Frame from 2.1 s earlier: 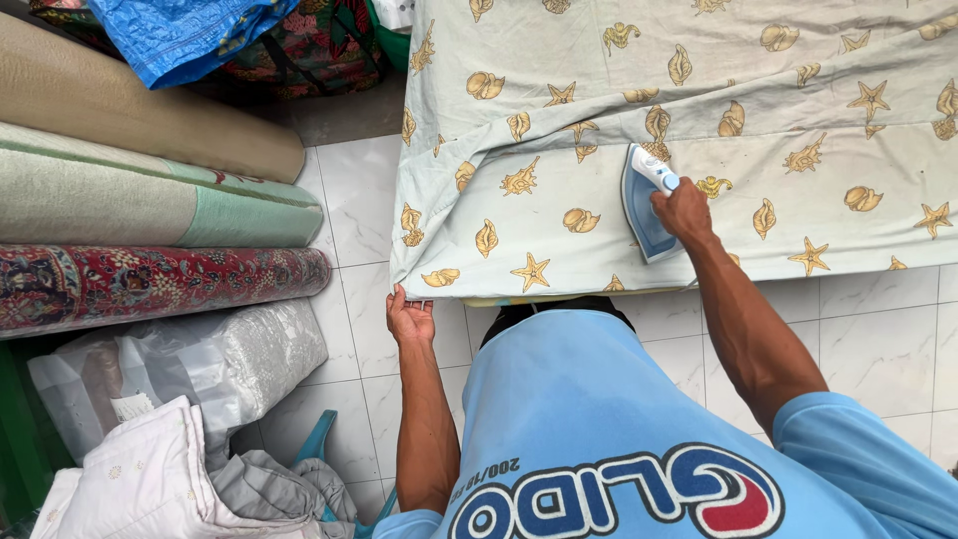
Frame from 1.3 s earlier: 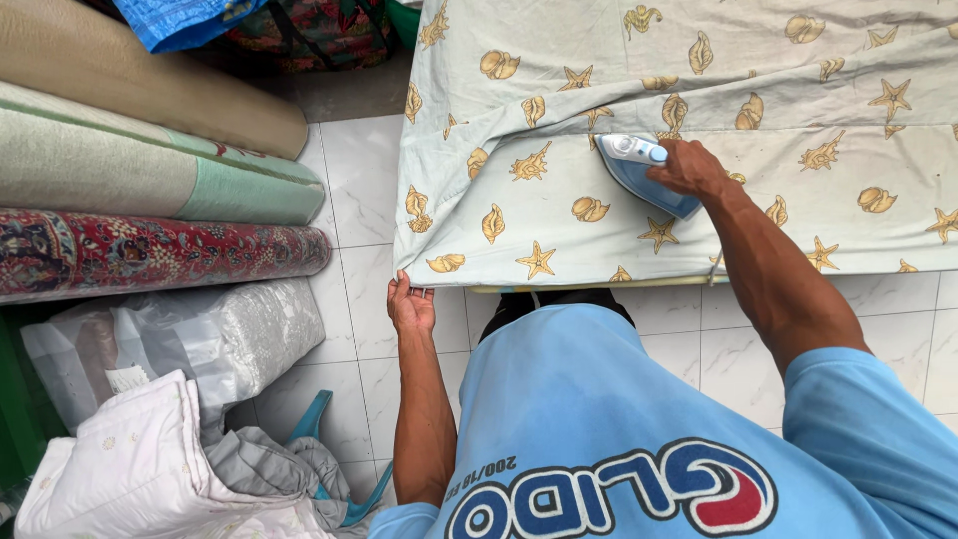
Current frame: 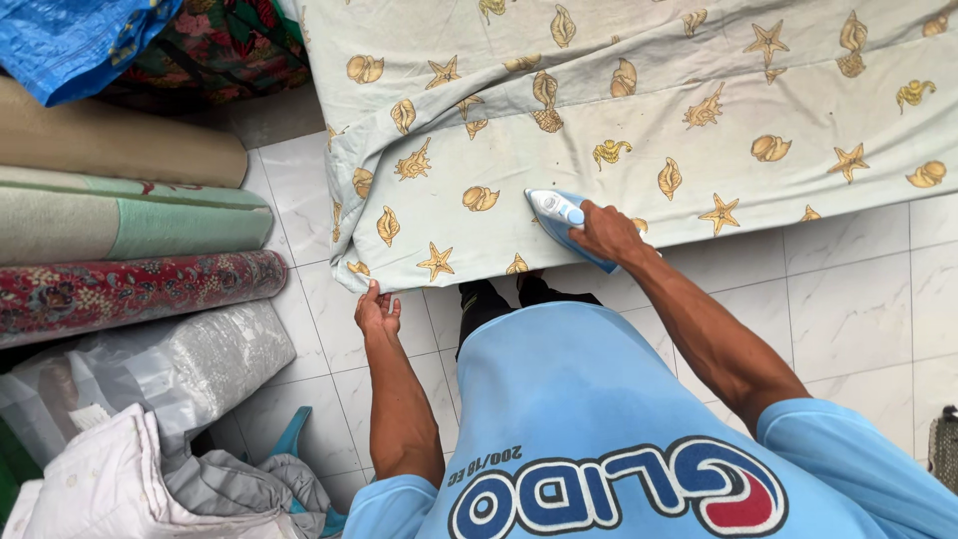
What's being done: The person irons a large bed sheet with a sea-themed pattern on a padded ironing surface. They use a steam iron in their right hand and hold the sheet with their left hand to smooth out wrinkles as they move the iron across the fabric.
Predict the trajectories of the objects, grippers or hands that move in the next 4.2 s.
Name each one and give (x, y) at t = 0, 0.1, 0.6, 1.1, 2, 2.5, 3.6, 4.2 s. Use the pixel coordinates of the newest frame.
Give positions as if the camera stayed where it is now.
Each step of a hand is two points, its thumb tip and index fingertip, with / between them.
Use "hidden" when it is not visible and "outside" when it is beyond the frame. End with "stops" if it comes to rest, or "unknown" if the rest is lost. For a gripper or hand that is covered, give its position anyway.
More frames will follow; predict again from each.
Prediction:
blue and white steam iron: (569, 226) (568, 234) (685, 206) (600, 227) (644, 158) (632, 173) (561, 191) (498, 176)
pale seashell-print bed sheet: (629, 112) (627, 112) (635, 109) (644, 106) (647, 97) (646, 88) (631, 72) (610, 77)
left hand: (372, 278)/(369, 285) (380, 277)/(378, 284) (428, 277)/(428, 274) (417, 281)/(418, 280) (417, 285)/(421, 287) (405, 278)/(413, 273) (361, 294)/(364, 274) (358, 302)/(362, 284)
right hand: (575, 232)/(586, 218) (573, 241)/(587, 231) (693, 216)/(696, 209) (608, 243)/(614, 229) (637, 170)/(654, 152) (623, 181)/(643, 164) (556, 201)/(566, 181) (490, 182)/(502, 163)

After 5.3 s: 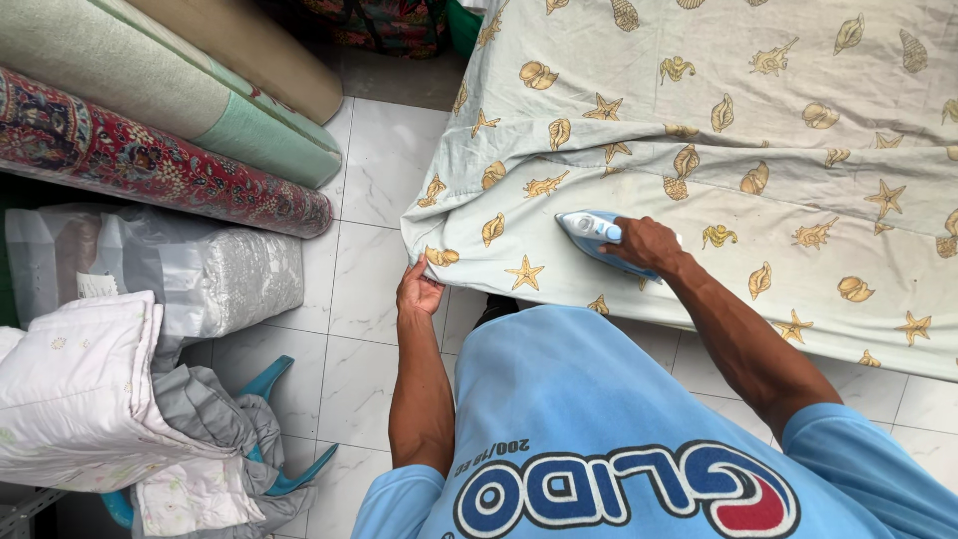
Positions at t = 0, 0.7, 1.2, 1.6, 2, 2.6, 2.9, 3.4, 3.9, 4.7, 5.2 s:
blue and white steam iron: (606, 241) (489, 253) (616, 250) (643, 239) (733, 234) (861, 267) (842, 261) (873, 263) (687, 238) (793, 270) (887, 296)
pale seashell-print bed sheet: (733, 168) (681, 166) (769, 180) (812, 175) (812, 158) (828, 164) (823, 167) (823, 167) (804, 173) (804, 185) (820, 187)
left hand: (423, 254)/(423, 247) (408, 257)/(406, 259) (415, 254)/(408, 259) (520, 200)/(512, 177) (594, 251)/(591, 198) (583, 254)/(575, 198) (570, 248)/(552, 192) (527, 264)/(473, 238) (513, 267)/(508, 272) (608, 298)/(605, 293) (634, 311)/(626, 312)
right hand: (600, 252)/(619, 236) (481, 273)/(500, 255) (610, 257)/(629, 248) (638, 241)/(656, 237) (733, 230)/(748, 233) (874, 254)/(878, 268) (854, 253)/(863, 266) (900, 249)/(895, 268) (689, 224)/(702, 229) (807, 262)/(817, 263) (895, 303)/(896, 292)

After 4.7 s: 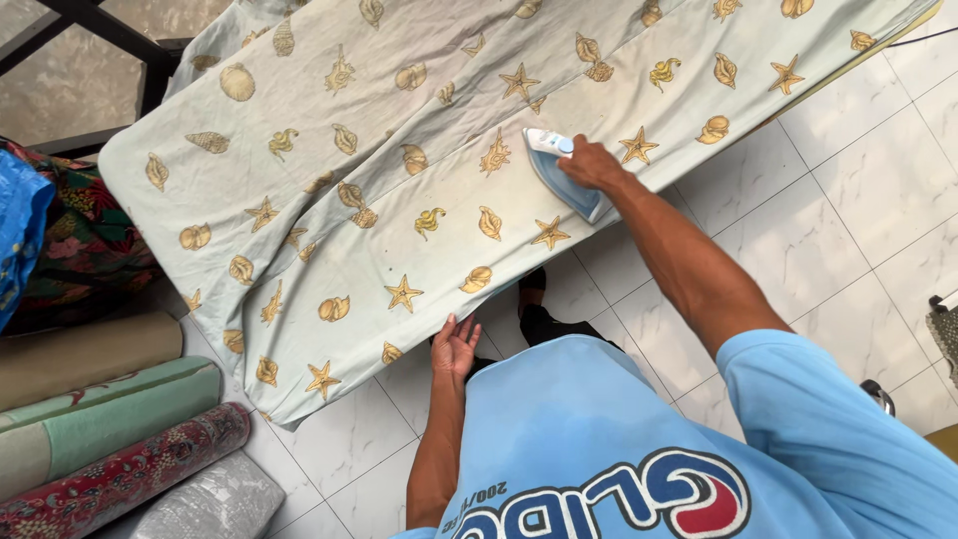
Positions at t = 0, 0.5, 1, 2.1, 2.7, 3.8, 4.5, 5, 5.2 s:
blue and white steam iron: (564, 172) (647, 129) (639, 153) (857, 258) outside (903, 171) (921, 172) (939, 167) (937, 171)
pale seashell-print bed sheet: (457, 135) (483, 119) (491, 120) outside stops
left hand: (451, 314)/(454, 309) (491, 301)/(491, 305) (509, 288)/(508, 288) (627, 247)/(618, 240) (713, 238)/(702, 233) (701, 211)/(687, 212) (735, 206)/(722, 208) (754, 217)/(743, 220) (753, 219)/(740, 224)
right hand: (561, 161)/(580, 150) (653, 131)/(655, 118) (643, 162)/(642, 144) (872, 269)/(865, 270) outside (920, 153)/(915, 161) (952, 143)/(932, 171) outside/(948, 165) outside/(951, 170)

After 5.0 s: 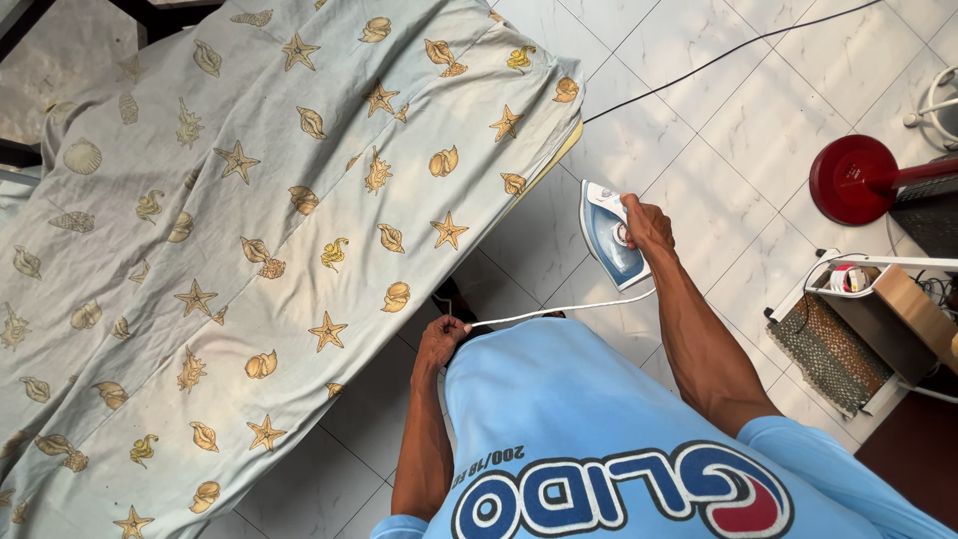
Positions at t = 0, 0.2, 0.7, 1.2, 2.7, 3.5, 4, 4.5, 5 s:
blue and white steam iron: (614, 234) (614, 239) (611, 240) (589, 214) (537, 162) (473, 209) (501, 178) (547, 157) (488, 219)
pale seashell-print bed sheet: (239, 240) (239, 240) (239, 240) (239, 240) (223, 216) (216, 228) (224, 221) (250, 237) (260, 245)
left hand: (470, 327)/(463, 332) (472, 329)/(464, 335) (448, 334)/(445, 339) (403, 357)/(405, 361) (340, 360)/(351, 363) (339, 365)/(346, 368) (343, 366)/(351, 368) (334, 397)/(342, 402) (320, 413)/(344, 404)
right hand: (626, 197)/(624, 227) (629, 195)/(628, 233) (607, 231)/(621, 236) (598, 225)/(608, 209) (543, 138)/(547, 149) (475, 189)/(478, 203) (508, 149)/(509, 164) (552, 127)/(552, 141) (488, 197)/(498, 207)

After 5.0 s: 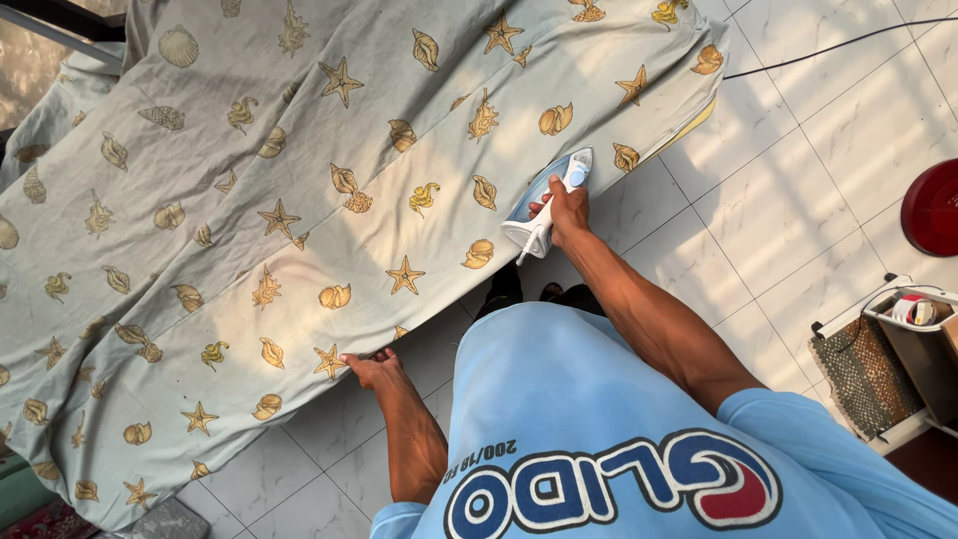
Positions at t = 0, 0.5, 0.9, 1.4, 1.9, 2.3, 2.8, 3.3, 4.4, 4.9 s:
blue and white steam iron: (548, 201) (600, 171) (514, 221) (574, 211) (527, 257) (495, 264) (597, 210) (540, 213) (524, 211) (533, 193)
pale seashell-print bed sheet: (322, 180) (317, 191) (304, 191) (312, 206) (328, 217) (331, 214) (337, 211) (331, 206) (326, 196) (328, 195)
left hand: (338, 356)/(362, 352) (363, 339)/(371, 342) (382, 327)/(389, 327) (375, 337)/(382, 333) (392, 340)/(400, 346) (390, 347)/(398, 349) (368, 348)/(360, 355) (363, 224)/(337, 209) (331, 167)/(324, 167) (324, 275)/(306, 275)
right hand: (554, 178)/(560, 190) (604, 141)/(604, 153) (504, 201)/(511, 209) (570, 195)/(579, 201) (528, 266)/(540, 248) (497, 273)/(510, 255) (591, 208)/(613, 197) (533, 204)/(554, 210) (519, 203)/(541, 209) (529, 194)/(548, 193)

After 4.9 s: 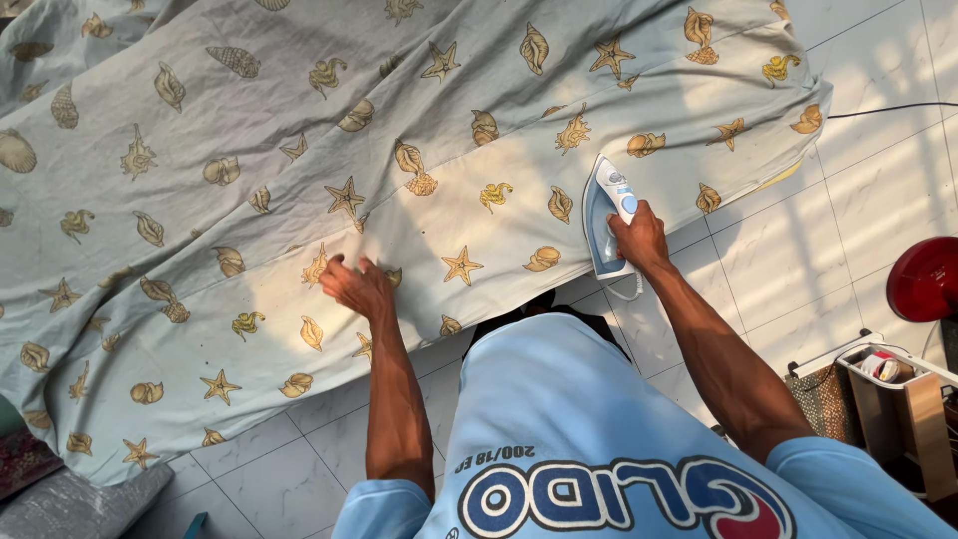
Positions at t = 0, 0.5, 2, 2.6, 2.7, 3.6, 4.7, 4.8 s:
blue and white steam iron: (611, 217) (620, 213) (584, 198) (543, 248) (556, 216) (494, 252) (485, 202) (485, 205)
pale seashell-print bed sheet: (374, 172) (391, 198) (418, 186) (403, 180) (400, 180) (379, 180) (393, 182) (401, 178)
left hand: (361, 261)/(341, 258) (396, 350)/(402, 349) (387, 395)/(391, 382) (351, 389)/(354, 374) (342, 391)/(347, 376) (366, 241)/(353, 222) (336, 257)/(311, 255) (321, 314)/(290, 325)
right hand: (608, 218)/(624, 219) (630, 211)/(634, 194) (595, 194)/(592, 180) (557, 246)/(562, 237) (569, 215)/(569, 199) (507, 263)/(507, 241) (501, 205)/(493, 187) (500, 208)/(493, 190)

